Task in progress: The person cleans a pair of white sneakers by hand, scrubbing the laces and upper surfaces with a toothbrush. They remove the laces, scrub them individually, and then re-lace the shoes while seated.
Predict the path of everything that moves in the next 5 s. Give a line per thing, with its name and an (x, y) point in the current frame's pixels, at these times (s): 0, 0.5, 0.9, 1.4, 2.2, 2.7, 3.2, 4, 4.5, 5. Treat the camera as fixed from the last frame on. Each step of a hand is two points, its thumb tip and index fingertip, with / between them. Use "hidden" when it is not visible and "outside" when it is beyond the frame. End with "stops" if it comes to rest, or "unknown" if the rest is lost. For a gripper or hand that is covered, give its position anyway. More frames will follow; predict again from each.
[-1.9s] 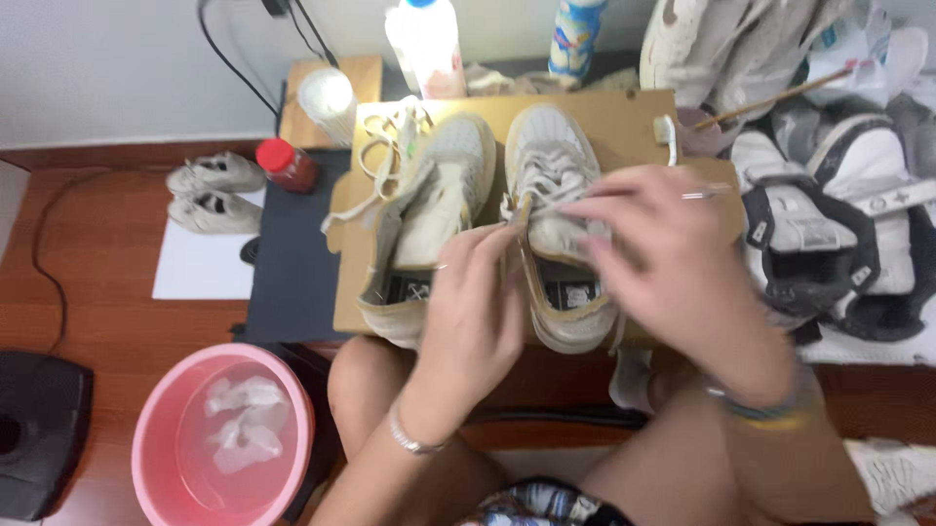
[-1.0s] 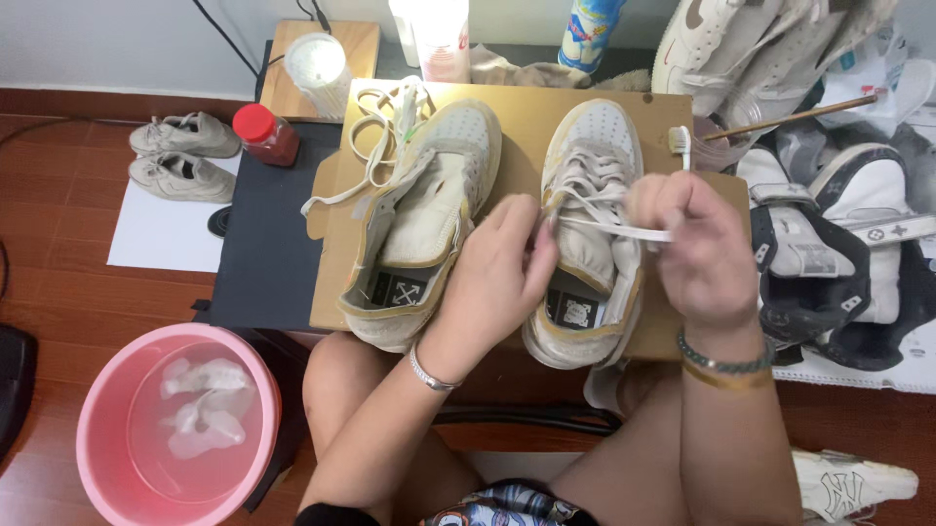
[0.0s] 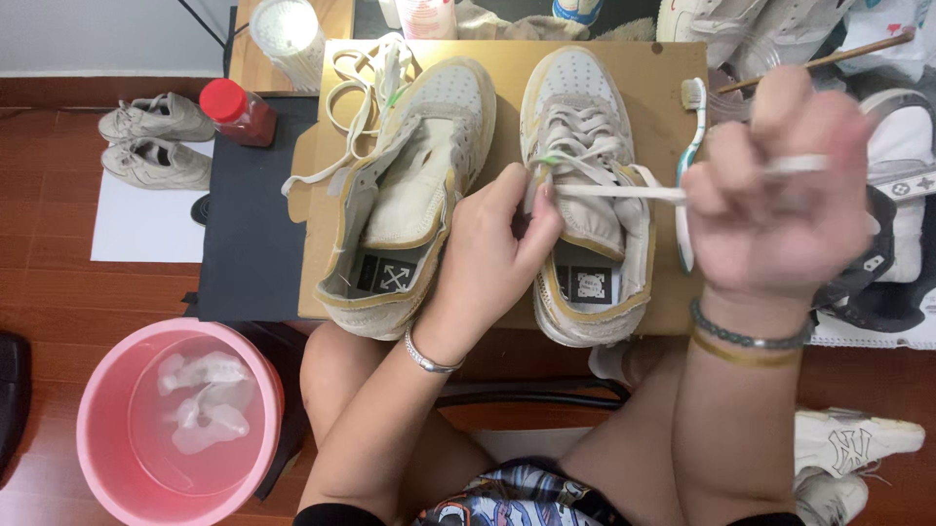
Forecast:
white sneaker with tan trim: (585, 197) (580, 197) (578, 199) (577, 196) (578, 198) (584, 188) (582, 182) (589, 187) (590, 177) (588, 191)
white shoelace with green tips: (607, 178) (583, 164) (579, 168) (580, 160) (612, 143) (591, 139) (588, 126) (597, 135) (592, 125) (586, 137)
left hand: (550, 194)/(523, 210) (553, 197)/(525, 211) (546, 200)/(522, 208) (553, 199)/(523, 162) (584, 207)/(591, 163) (578, 201)/(568, 193) (591, 210)/(578, 189) (614, 199)/(590, 185) (572, 211)/(581, 210) (568, 206)/(561, 209)
right hand: (724, 131)/(715, 173) (589, 197)/(606, 194) (605, 205)/(603, 220) (651, 174)/(632, 202) (653, 150)/(692, 105) (615, 198)/(656, 129) (627, 185)/(660, 138) (624, 184)/(647, 132) (619, 180)/(656, 115) (623, 188)/(641, 141)

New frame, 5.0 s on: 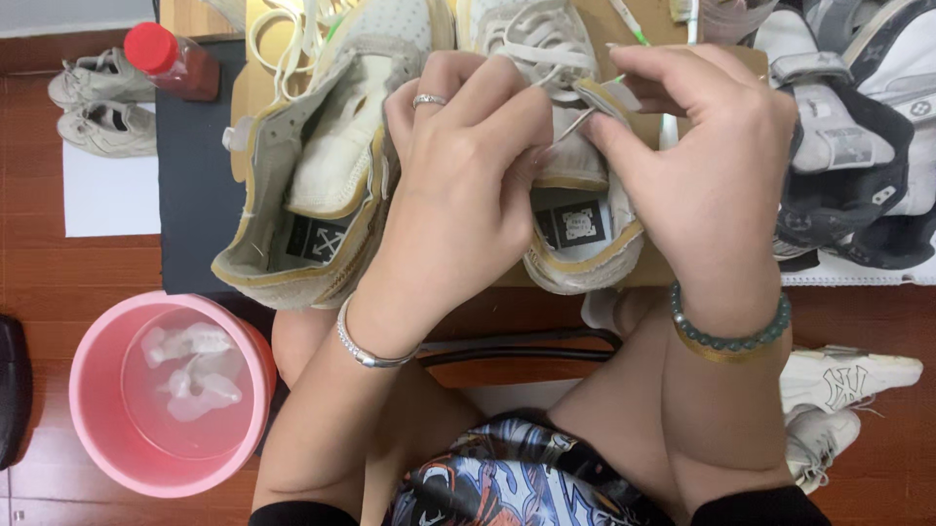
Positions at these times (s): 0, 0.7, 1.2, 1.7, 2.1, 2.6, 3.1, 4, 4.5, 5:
white shoelace with green tips: (550, 61) (549, 48) (554, 43) (546, 38) (533, 31) (535, 25) (553, 33) (527, 49) (528, 62) (559, 63)
left hand: (534, 153)/(524, 156) (559, 159)/(559, 126) (591, 150)/(576, 119) (554, 134)/(585, 103) (558, 141)/(573, 110) (564, 127)/(585, 105) (545, 141)/(574, 124) (521, 130)/(473, 104) (516, 112)/(491, 112) (517, 112)/(492, 111)
right hand: (603, 126)/(622, 62) (627, 55)/(640, 54) (624, 55)/(629, 89) (600, 112)/(614, 84) (610, 108)/(635, 84) (614, 93)/(627, 96) (645, 73)/(657, 82) (556, 103)/(556, 84) (549, 116)/(561, 98) (683, 42)/(658, 75)

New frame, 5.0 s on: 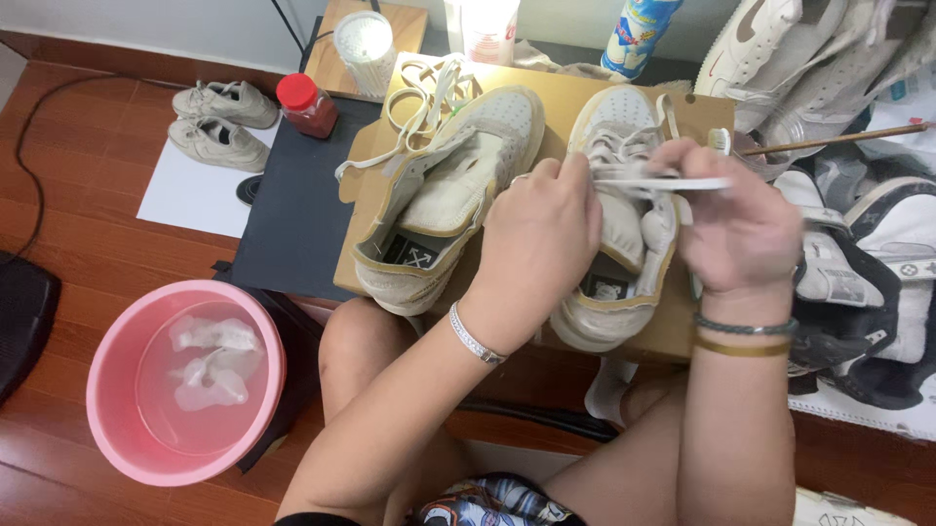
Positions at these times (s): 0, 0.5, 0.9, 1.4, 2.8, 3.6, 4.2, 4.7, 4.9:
white sneaker with tan trim: (614, 219) (620, 230) (613, 227) (596, 227) (599, 224) (593, 224) (599, 222) (600, 221) (608, 221)
white shoelace with green tips: (632, 165) (663, 193) (674, 174) (633, 177) (618, 194) (596, 176) (610, 176) (609, 174) (627, 169)
left hand: (593, 191)/(575, 186) (591, 190)/(573, 196) (588, 202)/(568, 209) (582, 206)/(558, 215) (582, 197)/(561, 209) (583, 204)/(539, 167) (592, 194)/(552, 191) (591, 189)/(571, 193) (587, 192)/(570, 191)
right hand: (718, 170)/(699, 187) (789, 193)/(780, 238) (790, 209)/(795, 192) (667, 175)/(706, 130) (725, 184)/(712, 213) (597, 207)/(598, 194) (610, 189)/(619, 189) (602, 202)/(609, 196) (666, 182)/(668, 183)

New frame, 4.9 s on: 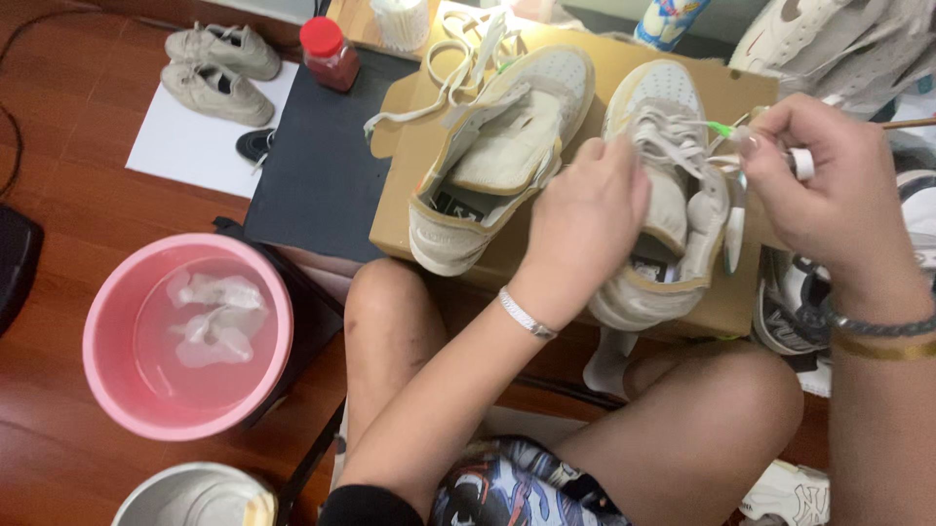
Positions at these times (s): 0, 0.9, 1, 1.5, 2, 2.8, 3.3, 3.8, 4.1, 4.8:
white sneaker with tan trim: (661, 197) (657, 198) (653, 189) (666, 187) (665, 179) (660, 184) (656, 182) (663, 179) (652, 185) (639, 178)
white shoelace with green tips: (687, 143) (732, 179) (743, 178) (723, 154) (713, 112) (725, 156) (689, 137) (648, 137) stops
left hand: (642, 166)/(622, 164) (702, 151)/(706, 145) (703, 153)/(705, 150) (711, 162)/(677, 161) (733, 177)/(686, 196) (702, 169)/(696, 151) (662, 242)/(675, 237) (557, 360)/(570, 346) (649, 208)/(637, 176) (622, 146)/(616, 101)
right hand: (731, 158)/(729, 160) (714, 185)/(745, 156) (716, 178)/(752, 166) (727, 167)/(752, 172) (731, 156)/(751, 163) (706, 164)/(730, 166) (714, 163)/(730, 176) (713, 163)/(735, 175) (662, 165)/(672, 152) (677, 153)/(678, 151)

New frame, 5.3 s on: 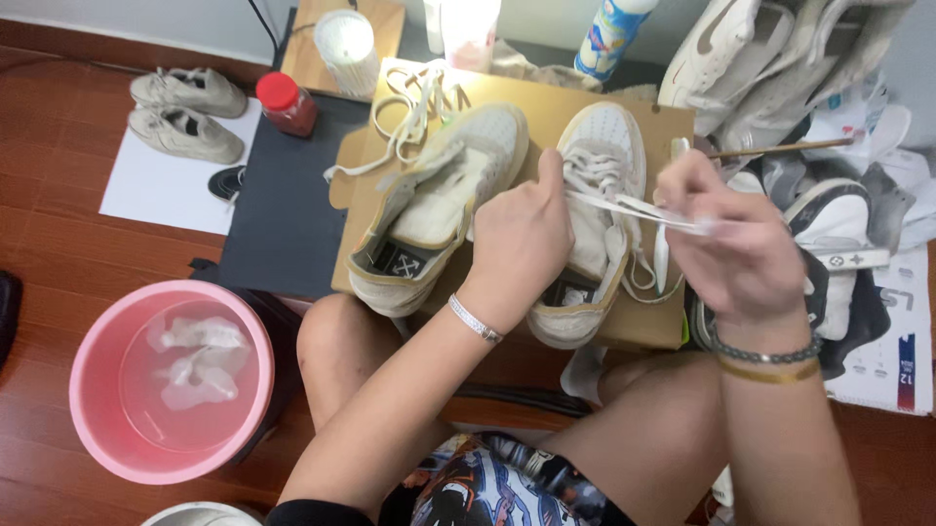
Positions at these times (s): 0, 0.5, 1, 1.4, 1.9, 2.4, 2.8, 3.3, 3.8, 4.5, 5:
white sneaker with tan trim: (588, 226) (585, 220) (579, 215) (573, 205) (579, 209) (583, 212) (588, 209) (595, 207) (598, 211) (594, 209) (600, 204)
white shoelace with green tips: (614, 197) (656, 208) (584, 167) (577, 169) (599, 177) (636, 255) (615, 224) (633, 225) (636, 175) (639, 176) (638, 161)
left hand: (552, 194)/(549, 171) (555, 198)/(553, 182) (571, 195)/(555, 187) (566, 189)/(548, 190) (560, 195)/(546, 186) (585, 206)/(589, 189) (582, 204)/(592, 195) (639, 208)/(623, 215) (650, 154)/(630, 53) (619, 178)/(621, 161) (629, 162)/(641, 115)
right hand: (701, 231)/(697, 259) outside/(863, 338) (601, 209)/(594, 174) (593, 203)/(580, 193) (636, 206)/(629, 194) (663, 275)/(676, 271) (630, 197)/(647, 196) (643, 195)/(659, 192) (638, 200)/(655, 196) (640, 193)/(660, 194) (639, 189)/(660, 191)

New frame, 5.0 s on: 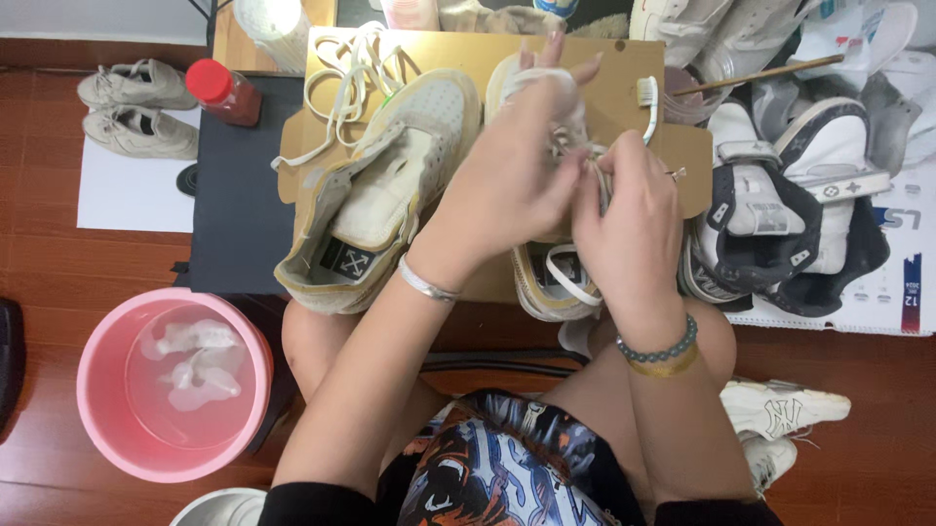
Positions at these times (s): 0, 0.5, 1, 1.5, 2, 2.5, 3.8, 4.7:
white shoelace with green tips: (573, 146) (572, 150) (556, 159) (543, 201) (508, 181) (535, 178) (522, 136) (528, 129)
left hand: (565, 148)/(571, 94) (538, 140)/(543, 118) (523, 220)/(556, 200) (547, 273)/(530, 256) (496, 244)/(477, 216) (505, 223)/(480, 248) (513, 167)/(499, 180) (510, 169)/(499, 179)
right hand: (588, 166)/(609, 168) (591, 161)/(613, 165) (595, 158)/(615, 163) (585, 164)/(604, 153) (530, 163)/(534, 144) (572, 187)/(561, 153) (541, 141)/(556, 140) (547, 123)/(559, 130)

